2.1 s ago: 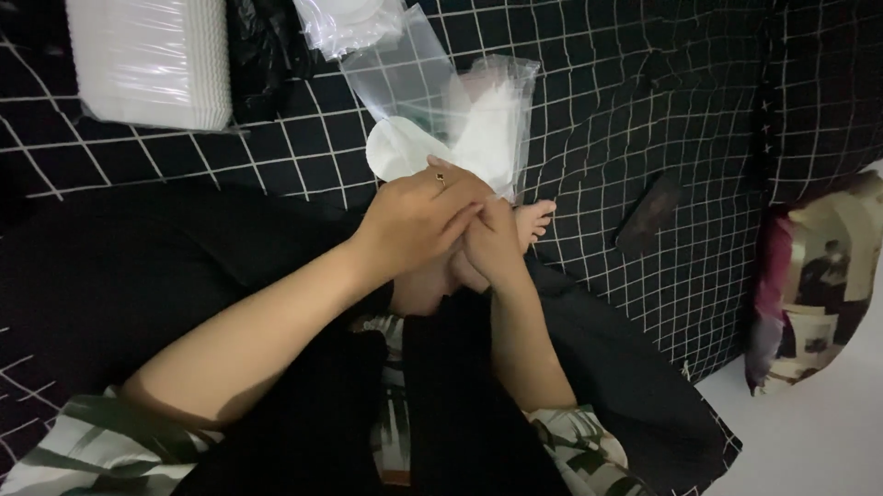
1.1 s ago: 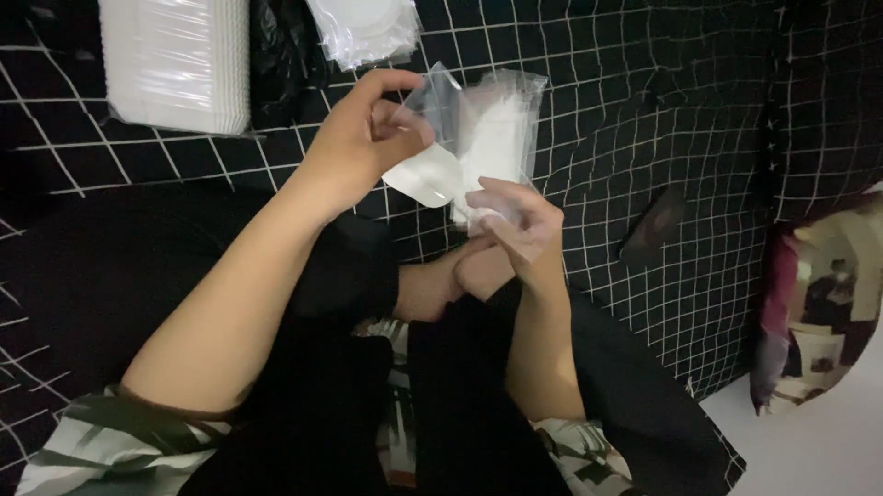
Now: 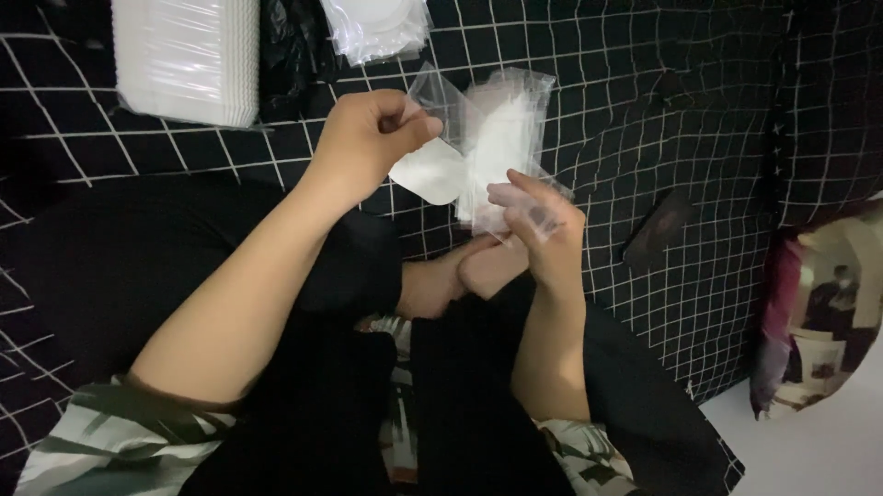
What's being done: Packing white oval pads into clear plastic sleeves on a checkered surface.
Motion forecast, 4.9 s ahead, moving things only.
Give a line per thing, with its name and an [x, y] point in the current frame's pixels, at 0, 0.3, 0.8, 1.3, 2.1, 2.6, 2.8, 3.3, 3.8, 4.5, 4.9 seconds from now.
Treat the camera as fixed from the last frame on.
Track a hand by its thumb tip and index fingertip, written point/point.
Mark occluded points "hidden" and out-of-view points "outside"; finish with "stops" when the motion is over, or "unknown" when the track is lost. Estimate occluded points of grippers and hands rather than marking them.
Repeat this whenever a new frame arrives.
clear plastic sleeve: [480, 156] [481, 155] [491, 119] [491, 107] [496, 100] stops
white oval pad: [429, 169] [429, 169] [429, 169] [429, 169] [429, 169] [429, 169] [419, 154] [420, 150] [436, 170] [436, 170] [481, 158]
left hand: [438, 122]/[408, 148] [434, 110]/[403, 141] [403, 70]/[401, 95] [394, 61]/[394, 94] stops
right hand: [505, 211]/[510, 175] [514, 208]/[519, 174] [553, 202]/[557, 178] [514, 191]/[518, 175] [419, 192]/[418, 160] [418, 189]/[418, 162] [417, 188]/[419, 164] [449, 173]/[450, 169] [428, 208]/[450, 188] [452, 201]/[466, 193] [495, 189]/[498, 189]

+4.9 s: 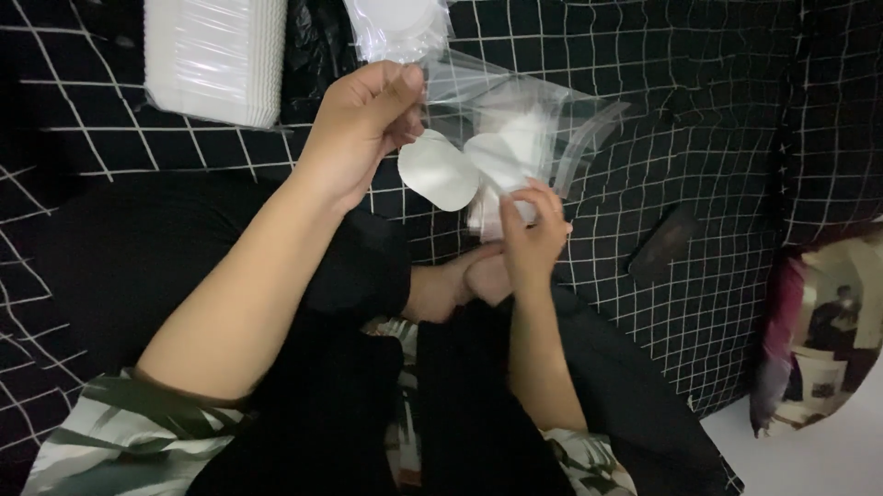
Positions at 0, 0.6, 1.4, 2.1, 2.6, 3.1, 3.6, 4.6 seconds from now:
clear plastic sleeve: [515, 113] [514, 118] [507, 164] [499, 172] [497, 166] [502, 154] [427, 141] [424, 129]
white oval pad: [502, 171] [642, 194] [511, 190] [499, 182] [495, 173] [504, 162] [436, 141] [418, 115]
left hand: [418, 71]/[417, 102] [422, 76]/[415, 107] [464, 135]/[458, 148] [466, 150]/[467, 131] [466, 153]/[463, 129] [460, 133]/[472, 72] [416, 113]/[435, 39] [445, 152]/[473, 109]
right hand: [505, 199]/[509, 199] [650, 231]/[668, 237] [544, 225]/[558, 221] [513, 224]/[531, 218] [525, 220]/[531, 225] [538, 219]/[548, 219] [492, 213]/[499, 198] [472, 207]/[472, 196]

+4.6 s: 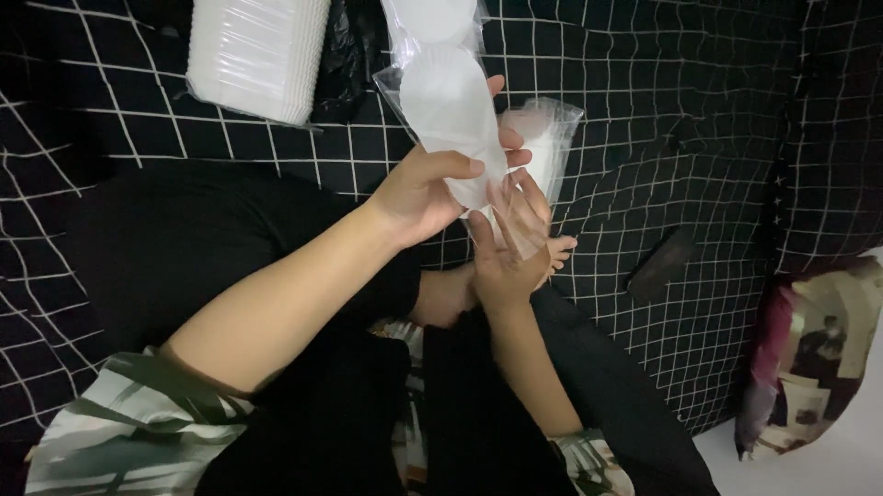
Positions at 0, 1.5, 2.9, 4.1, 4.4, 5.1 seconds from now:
clear plastic sleeve: [458, 138] [517, 206] [509, 220] [502, 177] [503, 83] outside
white oval pad: [453, 124] [525, 195] [511, 217] [502, 181] [500, 105] outside
left hand: [481, 160]/[509, 122] [498, 184]/[509, 170] [497, 195]/[497, 201] [481, 144]/[482, 106] [410, 75]/[387, 20] [415, 47]/[405, 17]
right hand: [494, 215]/[495, 204] [538, 215]/[547, 195] [548, 214]/[539, 207] [540, 210]/[544, 204] [496, 167]/[519, 153] [470, 34]/[481, 25]

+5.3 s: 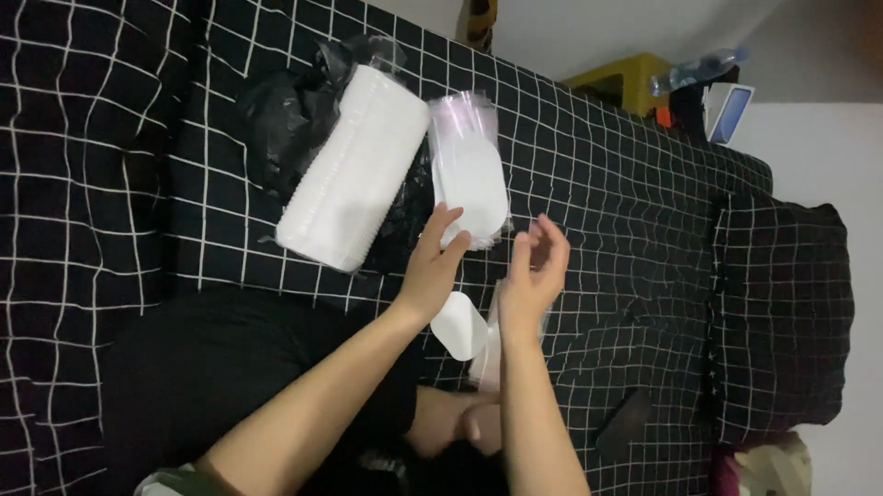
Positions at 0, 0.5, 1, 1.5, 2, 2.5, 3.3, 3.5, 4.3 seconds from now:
white oval pad: [472, 189] [473, 181] [475, 173] [477, 165] stops
clear plastic sleeve: hidden hidden hidden hidden hidden [513, 312] [546, 336] [553, 348] [527, 367]
left hand: [467, 231]/[459, 208] [437, 210]/[424, 191] [453, 206]/[449, 190] [449, 201]/[451, 191] [487, 273]/[487, 265] [458, 338]/[463, 320] [454, 329]/[457, 312] [458, 335]/[460, 316] [516, 359]/[504, 340]
right hand: [520, 232]/[539, 216] [439, 158]/[449, 125] [446, 156]/[463, 128] [524, 178]/[542, 151] [513, 353]/[523, 326] [514, 337]/[546, 309] [573, 363]/[624, 336] [575, 362]/[641, 343] [578, 416]/[609, 360]

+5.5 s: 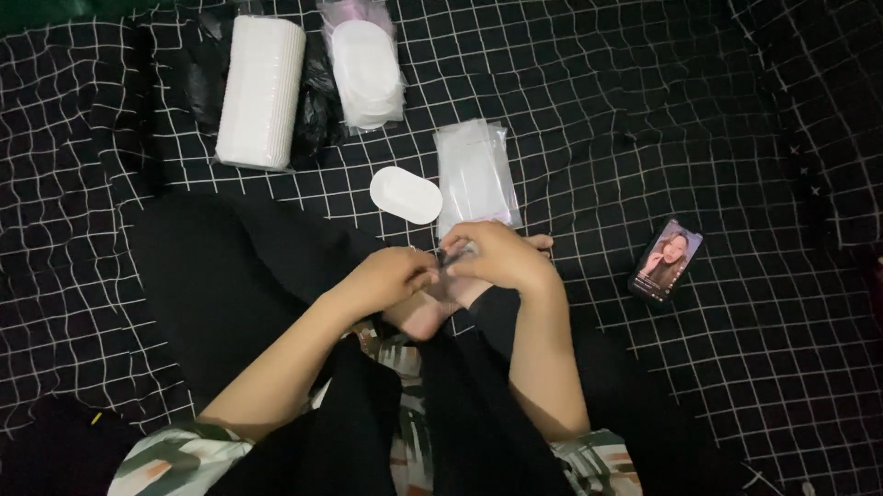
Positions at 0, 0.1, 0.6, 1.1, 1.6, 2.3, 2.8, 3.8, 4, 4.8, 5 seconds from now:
clear plastic sleeve: [441, 269] [442, 270] [435, 251] [418, 228] [364, 158] [243, 130] [246, 130] [351, 159] [370, 173] [391, 199] [387, 208]
clear plastic sleeve: hidden hidden [466, 235] [492, 212] [499, 216] [470, 176] [483, 179] [476, 176] stops
left hand: [434, 279]/[435, 275] [434, 273]/[436, 268] [411, 250]/[415, 250] [381, 217]/[386, 216] [330, 189]/[334, 183] [241, 174]/[245, 175] [243, 173]/[246, 172] [325, 203]/[324, 196] [350, 208]/[349, 202] [365, 219]/[368, 209] [363, 221]/[365, 211]
right hand: [451, 272]/[445, 247] [450, 267]/[446, 257] [500, 217]/[484, 194] [545, 190]/[540, 162] [542, 190]/[532, 191] [481, 149]/[482, 119] [462, 209]/[475, 178] [467, 171]/[478, 159] [447, 183]/[453, 165] [441, 183]/[489, 174] [426, 193]/[479, 156]

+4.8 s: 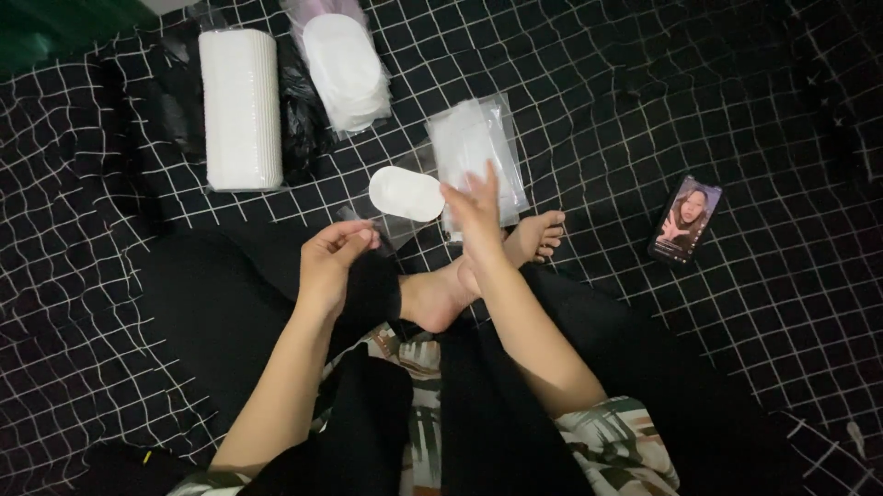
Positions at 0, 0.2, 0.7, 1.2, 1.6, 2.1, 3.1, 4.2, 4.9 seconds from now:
clear plastic sleeve: [393, 207] [391, 217] [380, 248] [386, 237] [369, 284] [375, 281] [377, 280] [381, 270] [392, 271]
left hand: [370, 233]/[371, 221] [368, 235]/[369, 225] [377, 264]/[375, 240] [370, 262]/[376, 250] [350, 273]/[360, 277] [362, 268]/[361, 265] [377, 267]/[368, 279] [372, 265]/[368, 267] [385, 268]/[384, 268]
right hand: [441, 183]/[490, 163] [428, 198]/[477, 150] [382, 268]/[381, 205] [378, 260]/[380, 209] [381, 284]/[378, 266] [392, 269]/[389, 263] [369, 261]/[372, 251] [369, 262]/[382, 248] [387, 252]/[377, 237]

